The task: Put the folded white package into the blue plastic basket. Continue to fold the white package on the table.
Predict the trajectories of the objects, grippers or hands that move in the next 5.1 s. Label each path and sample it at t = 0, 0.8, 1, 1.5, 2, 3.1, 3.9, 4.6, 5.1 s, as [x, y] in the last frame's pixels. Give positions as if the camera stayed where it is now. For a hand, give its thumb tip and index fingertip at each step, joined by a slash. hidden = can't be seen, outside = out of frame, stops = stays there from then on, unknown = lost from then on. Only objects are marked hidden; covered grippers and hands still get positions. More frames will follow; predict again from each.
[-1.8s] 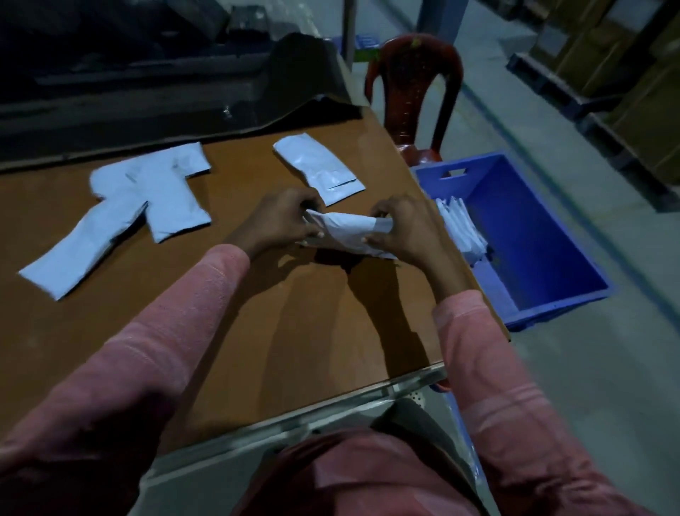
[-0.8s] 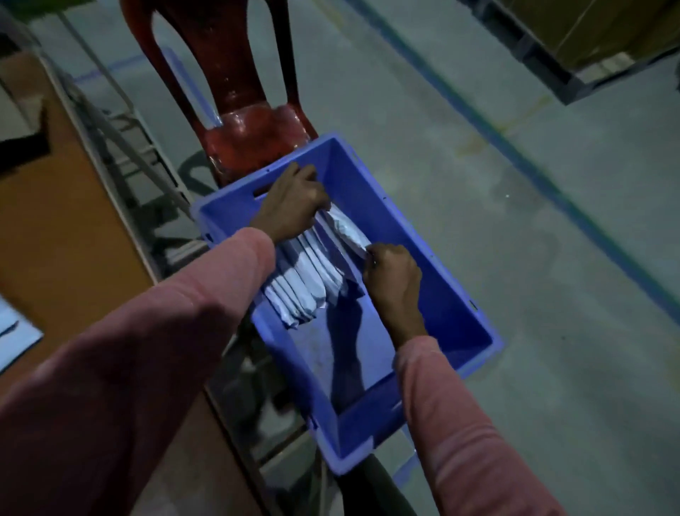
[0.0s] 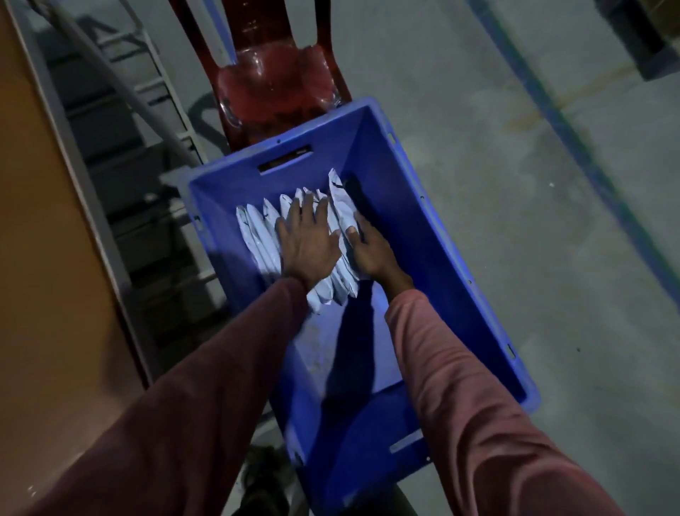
white plastic package: [345, 216] [335, 218] [337, 219] [337, 219] [345, 217] [342, 224] [347, 243] stops
left hand: [335, 236]/[322, 204] [329, 241]/[321, 208] [329, 246]/[329, 212] [335, 252]/[335, 218] [340, 252]/[341, 219] [334, 286]/[326, 246] outside outside outside
right hand: [350, 229]/[357, 217] [339, 215]/[342, 210] [342, 213]/[341, 213] [345, 222]/[340, 216] [360, 223]/[361, 219] [354, 247]/[354, 238] outside outside outside

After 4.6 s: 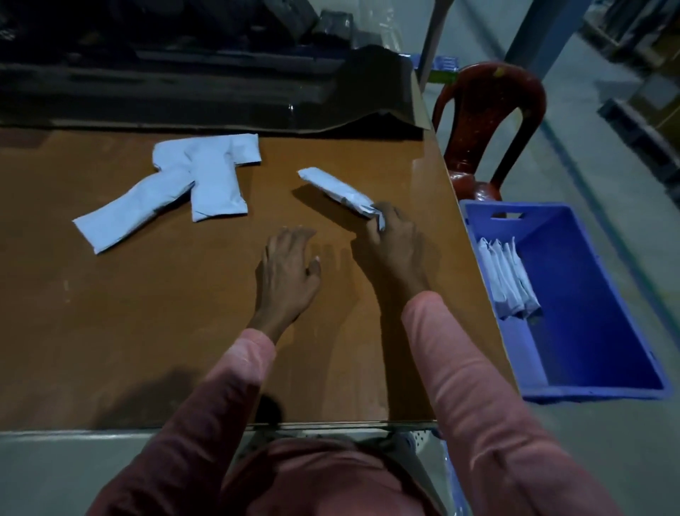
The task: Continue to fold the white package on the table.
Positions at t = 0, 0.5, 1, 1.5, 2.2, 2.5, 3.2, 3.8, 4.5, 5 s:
long white plastic package: [341, 194] [338, 268] stops
left hand: [314, 259]/[312, 234] [313, 275]/[308, 256] [322, 264]/[321, 237] [321, 261]/[320, 236] [322, 263]/[319, 235] [324, 290]/[324, 259] [338, 275]/[339, 250] [314, 278]/[311, 251] [313, 300]/[313, 272] [304, 303]/[302, 284]
right hand: [374, 219]/[374, 207] [383, 251]/[382, 239] [338, 267]/[342, 243] [343, 266]/[344, 243] [348, 268]/[350, 243] [363, 288]/[367, 264] [375, 271]/[382, 260] [339, 276]/[340, 258] [340, 296]/[343, 281] [344, 308]/[358, 292]

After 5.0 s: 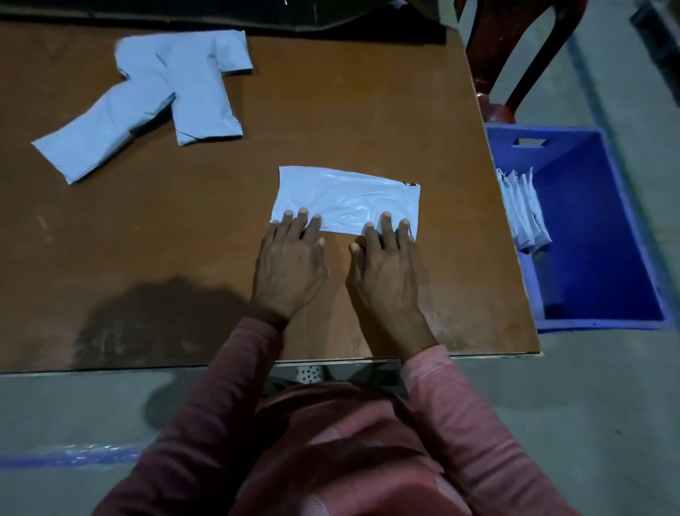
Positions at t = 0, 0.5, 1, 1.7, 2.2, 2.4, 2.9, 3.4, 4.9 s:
long white plastic package: [346, 201] [350, 202] [348, 200] [351, 199] [348, 199] [351, 201] [348, 201] [348, 200] [515, 185]
left hand: [316, 241]/[311, 220] [297, 232]/[305, 208] [332, 206]/[337, 182] [329, 207]/[330, 176] [332, 225]/[332, 209] [322, 206]/[328, 187] [327, 206]/[331, 176] [330, 206]/[331, 178] [466, 127]/[467, 113]
right hand: [359, 245]/[373, 228] [336, 232]/[337, 212] [349, 206]/[349, 185] [372, 210]/[392, 184] [374, 237]/[382, 219] [358, 220]/[354, 218] [359, 203]/[363, 177] [357, 202]/[361, 177] [551, 242]/[562, 235]

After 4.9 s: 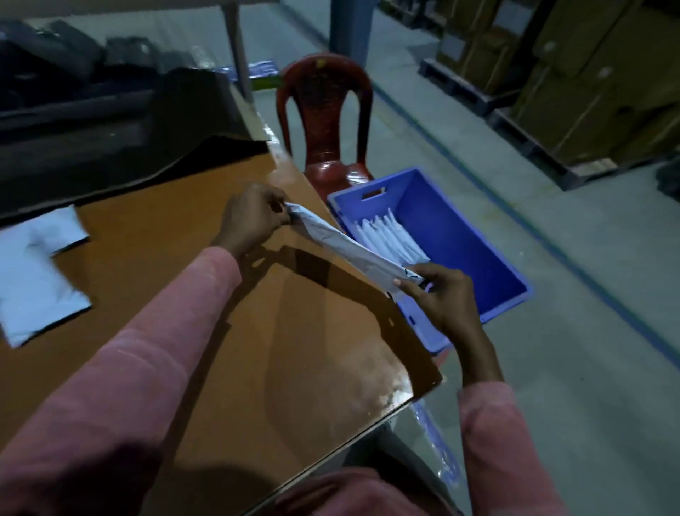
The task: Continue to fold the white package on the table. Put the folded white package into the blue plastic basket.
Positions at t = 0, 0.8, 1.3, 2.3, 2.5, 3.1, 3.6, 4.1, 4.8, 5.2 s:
long white plastic package: [351, 250] [417, 221] [413, 229] stops
short white plastic package: [34, 289] [34, 289] [34, 289] [34, 289] [34, 289] [17, 288] [70, 296] [248, 328] [257, 324] [257, 327]
left hand: [293, 220]/[289, 209] [396, 206]/[399, 202] [411, 233]/[412, 230] [360, 226]/[345, 215] [275, 256]/[252, 244] outside [10, 374]/outside [193, 359]/[190, 336] [240, 345]/[234, 310] [241, 345]/[235, 310]
right hand: [399, 284]/[403, 275] [439, 254]/[438, 251] [430, 256]/[426, 255] [395, 222]/[391, 215] [316, 241]/[308, 229] outside/[37, 288] [84, 334]/[86, 279] [285, 334]/[256, 294] [262, 325]/[266, 296] [266, 329]/[271, 299]

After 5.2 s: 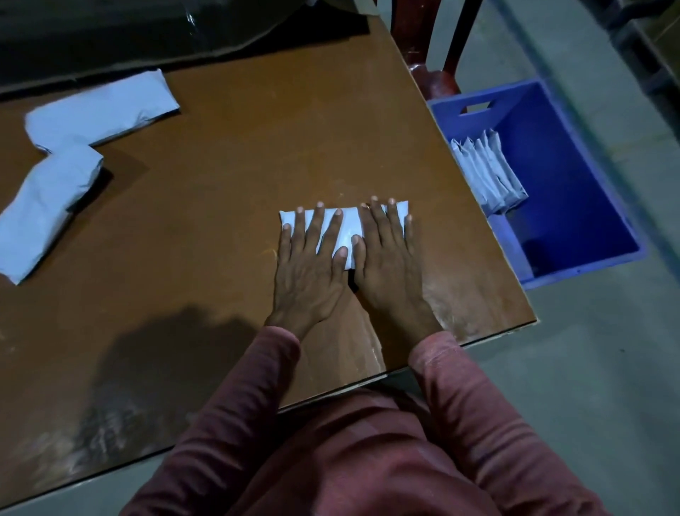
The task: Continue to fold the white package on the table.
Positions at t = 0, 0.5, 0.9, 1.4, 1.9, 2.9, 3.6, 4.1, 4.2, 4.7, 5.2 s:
short white plastic package: [345, 234] [346, 233] [346, 241] [346, 243] [347, 235] [347, 236] [347, 246] [350, 248] [351, 248] [356, 221] [344, 238]
left hand: [336, 248]/[332, 212] [339, 250]/[333, 215] [344, 275]/[340, 234] [326, 270]/[343, 243] [338, 241]/[322, 209] [336, 215]/[330, 187] [351, 291]/[344, 255] [326, 255]/[329, 235] [321, 247]/[314, 212] [302, 224]/[313, 203] [325, 235]/[318, 203]
right hand: [364, 237]/[370, 207] [363, 237]/[368, 206] [364, 254]/[374, 217] [369, 254]/[368, 225] [365, 230]/[379, 207] [368, 206]/[378, 186] [372, 278]/[367, 251] [386, 267]/[376, 254] [391, 243]/[379, 219] [384, 222]/[381, 197] [360, 226]/[362, 202]

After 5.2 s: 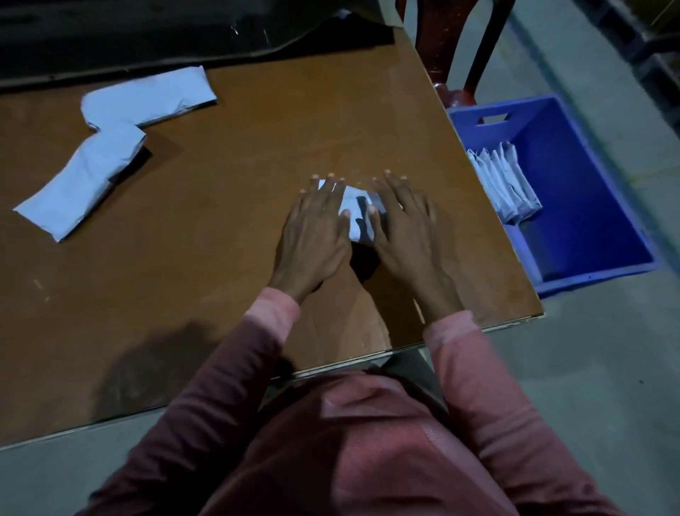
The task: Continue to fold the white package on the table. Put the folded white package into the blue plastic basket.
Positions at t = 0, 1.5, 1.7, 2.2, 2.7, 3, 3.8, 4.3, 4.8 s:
short white plastic package: [358, 211] [359, 222] [358, 221] [360, 223] [436, 199] [543, 167] [584, 173] [527, 164] [532, 165]
left hand: [341, 213]/[336, 185] [342, 229]/[332, 204] [342, 229]/[331, 205] [337, 220]/[328, 187] [400, 184]/[403, 171] [499, 141]/[515, 119] [526, 207]/[518, 193] [524, 209]/[518, 187] [517, 216]/[517, 190]
right hand: [374, 207]/[377, 187] [378, 225]/[379, 205] [378, 224]/[378, 203] [382, 234]/[383, 180] [454, 219]/[465, 199] [569, 195]/[587, 178] [592, 200]/[598, 197] [529, 189]/[530, 188] [529, 195]/[535, 190]

